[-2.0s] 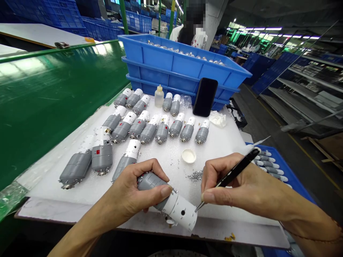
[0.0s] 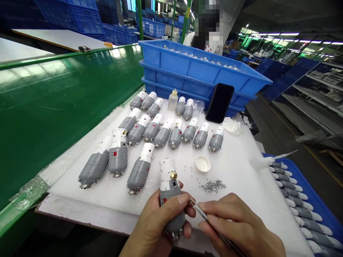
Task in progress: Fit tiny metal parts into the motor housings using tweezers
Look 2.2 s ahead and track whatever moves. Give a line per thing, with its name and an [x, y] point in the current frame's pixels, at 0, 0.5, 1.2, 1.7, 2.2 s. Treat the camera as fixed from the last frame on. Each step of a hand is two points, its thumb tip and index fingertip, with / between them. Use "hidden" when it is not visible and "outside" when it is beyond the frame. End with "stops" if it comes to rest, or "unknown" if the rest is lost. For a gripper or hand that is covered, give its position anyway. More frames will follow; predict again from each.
grey and white motor housing: [171, 196] [175, 196] [177, 197] [178, 194] [181, 196]
black metal tweezers: hidden hidden [251, 230] [243, 199] [235, 175]
left hand: [190, 192]/[188, 191] [190, 196]/[186, 185] [193, 202]/[189, 190] [186, 183]/[191, 184] [185, 187]/[192, 196]

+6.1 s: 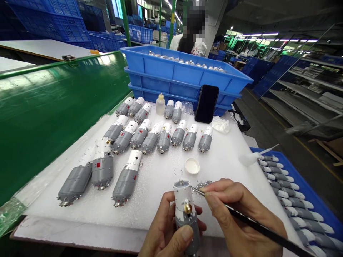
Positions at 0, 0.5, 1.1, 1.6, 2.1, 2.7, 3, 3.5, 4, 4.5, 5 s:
grey and white motor housing: hidden hidden [187, 218] [174, 208] [176, 206] [179, 208] [183, 210] [184, 212] [190, 210] [192, 213] [188, 211]
black metal tweezers: hidden [239, 215] [243, 216] [276, 232] outside [243, 256] [235, 248] [239, 255] outside outside hidden

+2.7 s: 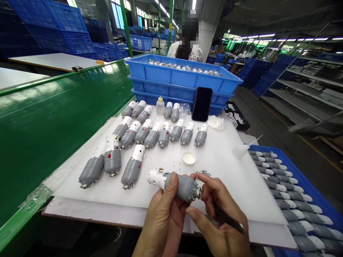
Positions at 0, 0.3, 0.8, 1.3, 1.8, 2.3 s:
grey and white motor housing: [175, 184] [177, 184] [178, 185] [183, 184] [185, 187] [181, 186]
black metal tweezers: [221, 213] [216, 208] [217, 211] [221, 230] [215, 237] hidden
left hand: [177, 171]/[185, 176] [183, 174]/[189, 173] [181, 175]/[188, 177] [176, 178]/[188, 173] [179, 181]/[192, 174] [178, 181]/[181, 168]
right hand: [189, 206]/[196, 178] [192, 200]/[192, 179] [194, 203]/[192, 180] [195, 208]/[198, 182] [190, 214]/[194, 186] [202, 210]/[198, 185]

